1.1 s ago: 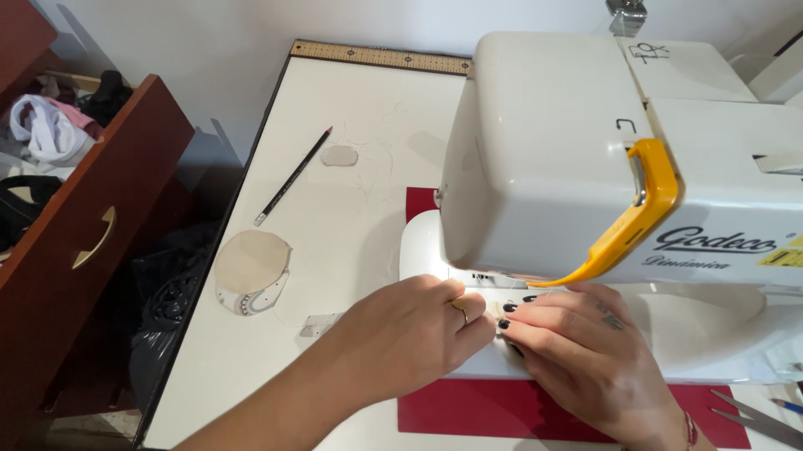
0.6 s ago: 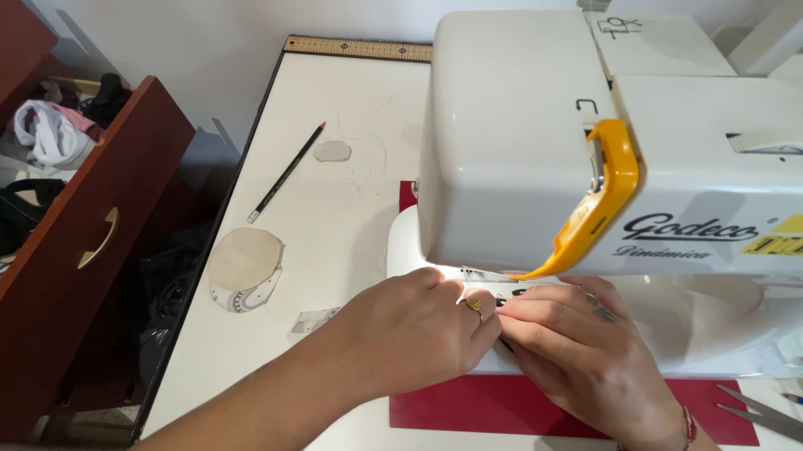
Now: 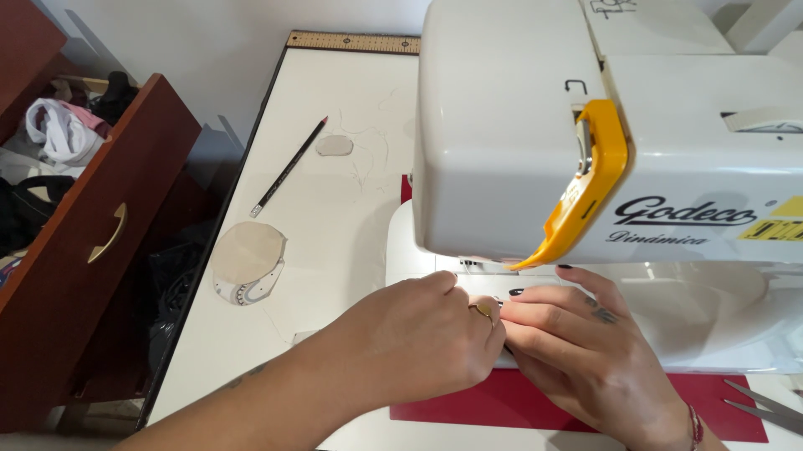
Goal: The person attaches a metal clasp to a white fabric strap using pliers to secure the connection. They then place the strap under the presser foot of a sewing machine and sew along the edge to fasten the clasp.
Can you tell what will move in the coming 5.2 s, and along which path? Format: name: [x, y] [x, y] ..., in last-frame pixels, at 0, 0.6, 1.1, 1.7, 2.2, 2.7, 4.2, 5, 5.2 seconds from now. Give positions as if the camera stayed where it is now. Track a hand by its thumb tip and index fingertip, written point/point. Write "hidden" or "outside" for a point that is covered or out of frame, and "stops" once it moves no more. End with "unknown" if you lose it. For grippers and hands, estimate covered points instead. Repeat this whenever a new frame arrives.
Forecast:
left hand: [457, 313]/[445, 345] [465, 310]/[446, 341] [439, 281]/[437, 316] [375, 249]/[355, 271] [447, 291]/[450, 306] [447, 290]/[449, 310] [458, 298]/[457, 313] [363, 262]/[389, 272] [322, 247]/[344, 194]

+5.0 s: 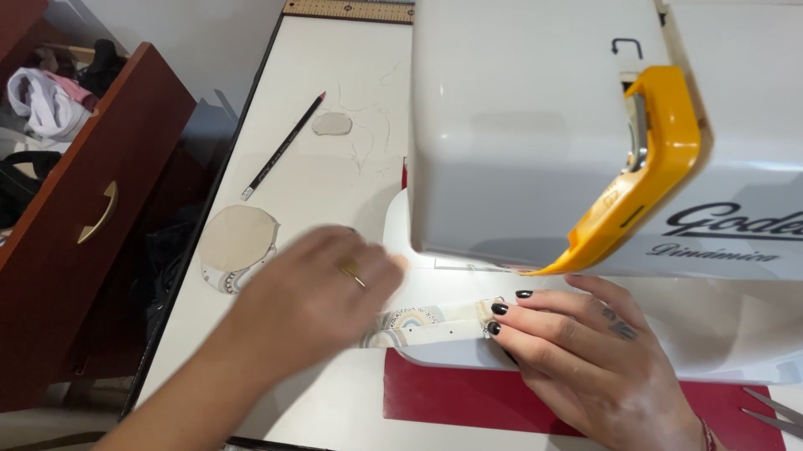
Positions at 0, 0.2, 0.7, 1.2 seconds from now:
left hand: [356, 259]/[385, 270] [314, 238]/[338, 180] [452, 299]/[445, 323] [462, 300]/[458, 328]

